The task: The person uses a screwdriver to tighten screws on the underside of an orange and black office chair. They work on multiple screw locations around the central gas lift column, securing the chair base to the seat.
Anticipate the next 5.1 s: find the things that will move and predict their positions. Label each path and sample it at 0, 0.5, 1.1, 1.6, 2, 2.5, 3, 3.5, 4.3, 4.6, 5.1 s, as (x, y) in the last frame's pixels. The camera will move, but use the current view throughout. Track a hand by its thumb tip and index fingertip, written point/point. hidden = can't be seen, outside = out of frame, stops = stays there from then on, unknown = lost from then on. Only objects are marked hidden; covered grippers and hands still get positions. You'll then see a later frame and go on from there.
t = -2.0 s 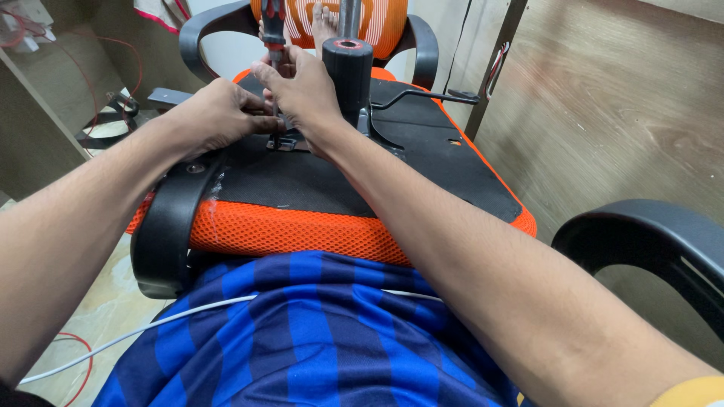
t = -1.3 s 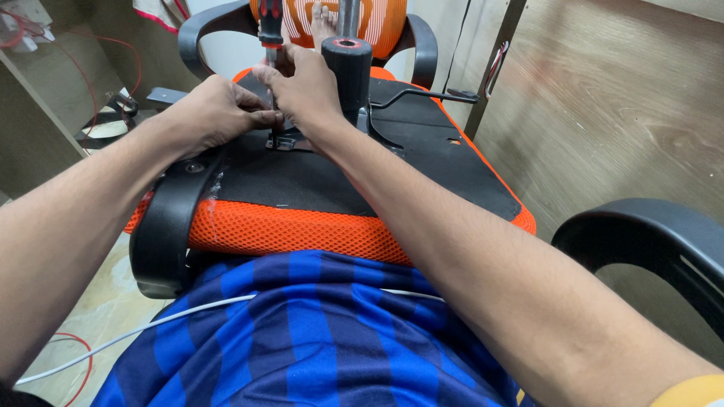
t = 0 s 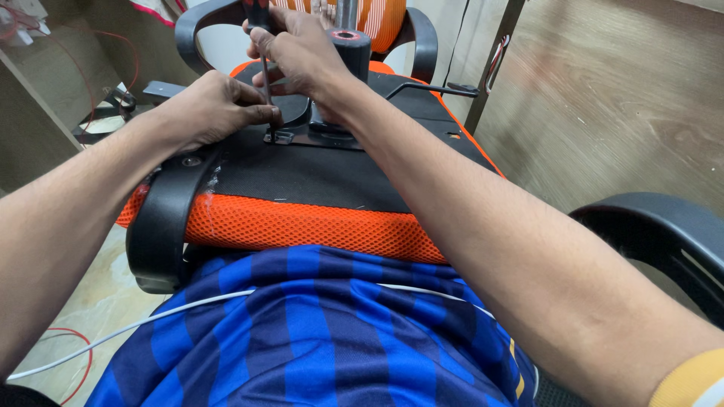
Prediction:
red and black screwdriver: (261, 36) (264, 36) (283, 35) (281, 63) (287, 80) (291, 79) (283, 91) (280, 91) (303, 109) (295, 104) (286, 99)
left hand: (279, 118)/(274, 115) (282, 121)/(266, 114) (279, 139)/(269, 130) (273, 100)/(270, 112) (282, 116)/(272, 123) (273, 108)/(265, 124) (269, 96)/(269, 119) (265, 85)/(273, 111) (248, 123)/(266, 138) (263, 140)/(270, 140) (275, 127)/(248, 135)
right hand: (257, 32)/(250, 28) (250, 20)/(246, 19) (261, 14)/(267, 34) (268, 82)/(273, 91) (274, 105)/(287, 116) (276, 100)/(287, 111) (271, 113)/(274, 105) (263, 119)/(270, 114) (294, 138)/(309, 138) (284, 123)/(293, 124) (272, 116)/(286, 121)

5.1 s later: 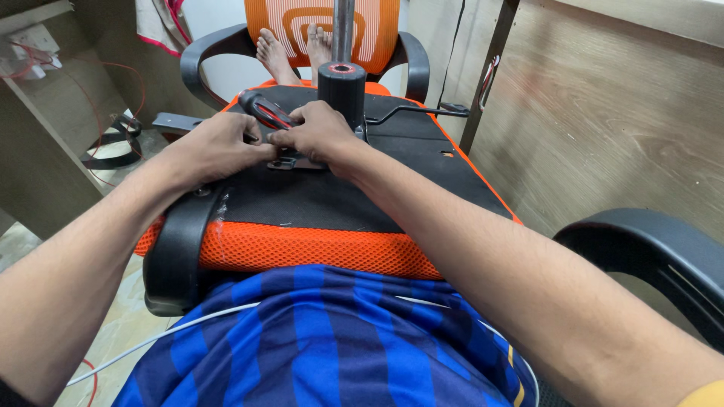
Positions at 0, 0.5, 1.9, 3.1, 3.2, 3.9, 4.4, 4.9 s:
red and black screwdriver: (285, 123) (284, 133) (280, 133) (282, 135) (282, 135) (285, 128) (283, 68) (293, 68)
left hand: (275, 150)/(250, 158) (250, 131)/(249, 141) (261, 165)/(264, 147) (261, 161)/(265, 149) (264, 162)/(266, 149) (269, 159)/(270, 144) (272, 164)/(269, 153) (273, 163)/(268, 154)
right hand: (272, 140)/(285, 144) (278, 148)/(282, 140) (275, 157)/(281, 146) (274, 148)/(284, 142) (274, 148)/(284, 141) (269, 135)/(290, 132) (265, 49)/(270, 44) (290, 36)/(297, 18)

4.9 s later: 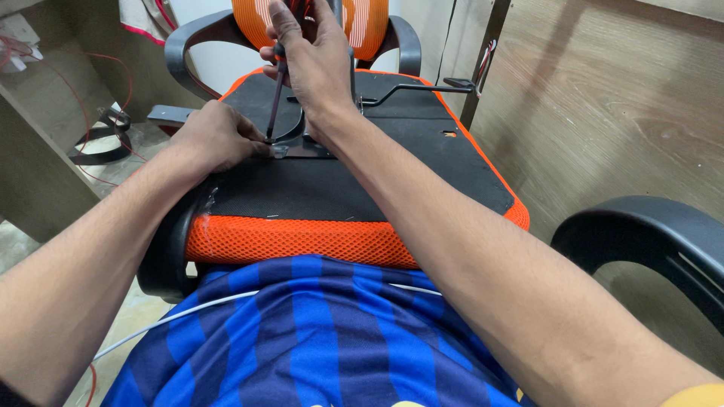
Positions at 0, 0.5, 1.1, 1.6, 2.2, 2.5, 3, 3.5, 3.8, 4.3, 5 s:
red and black screwdriver: (284, 54) (284, 54) (267, 50) (251, 54) (253, 53) (253, 54) (262, 53) (259, 52) (253, 53) (258, 53) (253, 57)
left hand: (266, 155)/(260, 145) (266, 153)/(261, 148) (271, 133)/(274, 128) (274, 125)/(267, 126) (275, 127)/(259, 116) (270, 122)/(263, 114) (270, 123)/(265, 120) (274, 128)/(262, 122) (271, 123)/(273, 131) (269, 124)/(272, 132) (273, 131)/(257, 123)
right hand: (279, 19)/(286, 0) (280, 20)/outside (267, 18)/(259, 5) (234, 51)/(252, 26) (228, 52)/(243, 41) (228, 42)/(239, 44) (228, 53)/(259, 43) (227, 53)/(262, 43) (240, 49)/(237, 46) (235, 44)/(242, 38) (244, 73)/(260, 62)

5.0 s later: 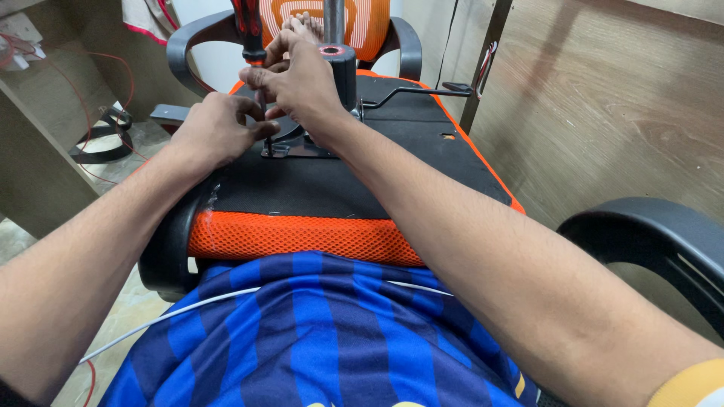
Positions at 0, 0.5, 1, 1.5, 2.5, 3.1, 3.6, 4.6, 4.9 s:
red and black screwdriver: (255, 57) (255, 55) (254, 55) (257, 52) (251, 47) (240, 48) (260, 51) (256, 51) (267, 52)
left hand: (274, 130)/(259, 123) (273, 132)/(265, 130) (270, 126)/(273, 134) (271, 127)/(270, 136) (272, 129)/(270, 137) (268, 129)/(267, 132) (276, 132)/(268, 126) (274, 134)/(270, 140) (269, 136)/(272, 136)
right hand: (246, 73)/(261, 62) (261, 78)/(257, 73) (239, 61)/(241, 51) (244, 45)/(247, 48) (233, 57)/(246, 42) (232, 58)/(239, 53) (239, 64)/(266, 54) (234, 53)/(240, 51) (243, 59)/(261, 44)

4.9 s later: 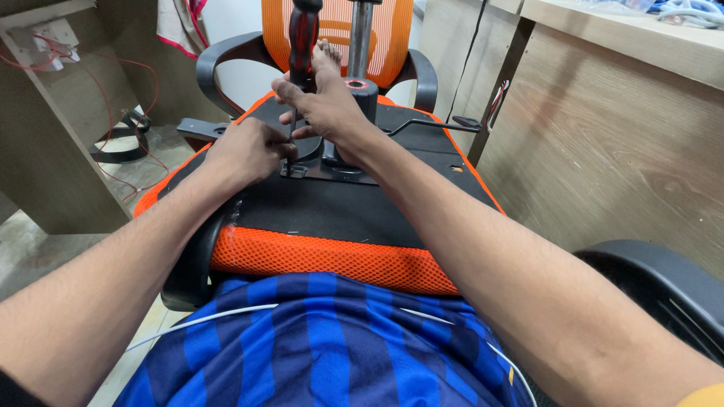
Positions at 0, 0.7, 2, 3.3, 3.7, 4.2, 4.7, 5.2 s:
red and black screwdriver: (297, 79) (280, 78) (288, 80) (274, 79) (290, 81) (280, 82) stops
right hand: (276, 84)/(292, 71) (268, 79)/(269, 77) (266, 92)/(295, 80) (266, 86)/(266, 83) (264, 87)/(276, 79) (259, 88)/(277, 85) (266, 88)/(284, 83) (261, 96)/(282, 88)

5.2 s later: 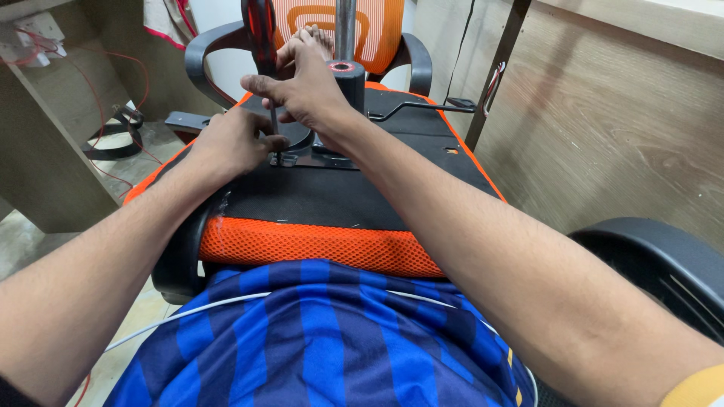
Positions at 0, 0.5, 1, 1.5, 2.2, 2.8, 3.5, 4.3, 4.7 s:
red and black screwdriver: (266, 68) (274, 67) (269, 67) (267, 67) (269, 68) (273, 68) (260, 68) (262, 68) (250, 73)
right hand: (247, 83)/(269, 75) (256, 78)/(283, 72) (253, 78)/(258, 71) (254, 80)/(258, 72) (255, 79)/(267, 76) (247, 86)/(279, 77) (240, 81)/(252, 75) (249, 84)/(251, 73) (244, 85)/(249, 66)

